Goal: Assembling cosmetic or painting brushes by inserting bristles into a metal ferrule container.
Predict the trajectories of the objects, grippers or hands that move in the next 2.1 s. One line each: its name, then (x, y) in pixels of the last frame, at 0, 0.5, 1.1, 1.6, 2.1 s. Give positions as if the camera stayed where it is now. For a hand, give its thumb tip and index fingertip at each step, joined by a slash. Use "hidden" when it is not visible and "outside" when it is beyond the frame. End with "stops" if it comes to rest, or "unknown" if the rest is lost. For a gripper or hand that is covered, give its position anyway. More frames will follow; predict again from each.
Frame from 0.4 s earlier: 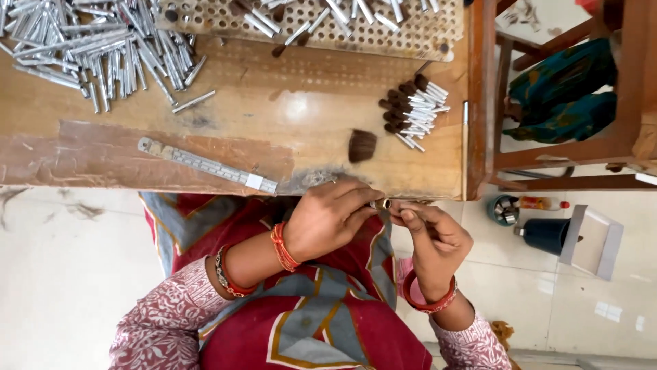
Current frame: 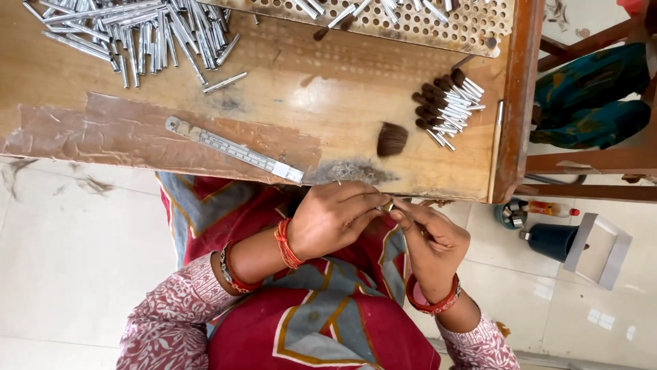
small brass cup with brown bristles: (387, 206) (385, 208) (382, 195) (374, 188) (375, 191)
silver metal ferrule tube: (225, 82) (225, 82) (225, 82) (225, 82) (256, 98)
left hand: (373, 214)/(383, 200) (376, 217)/(382, 192) (351, 187)/(357, 151) (241, 92)/(236, 83) (262, 109)/(253, 92)
right hand: (401, 215)/(402, 203) (387, 231)/(400, 198) (380, 202)/(385, 188) (373, 197)/(378, 183) (372, 200)/(376, 187)

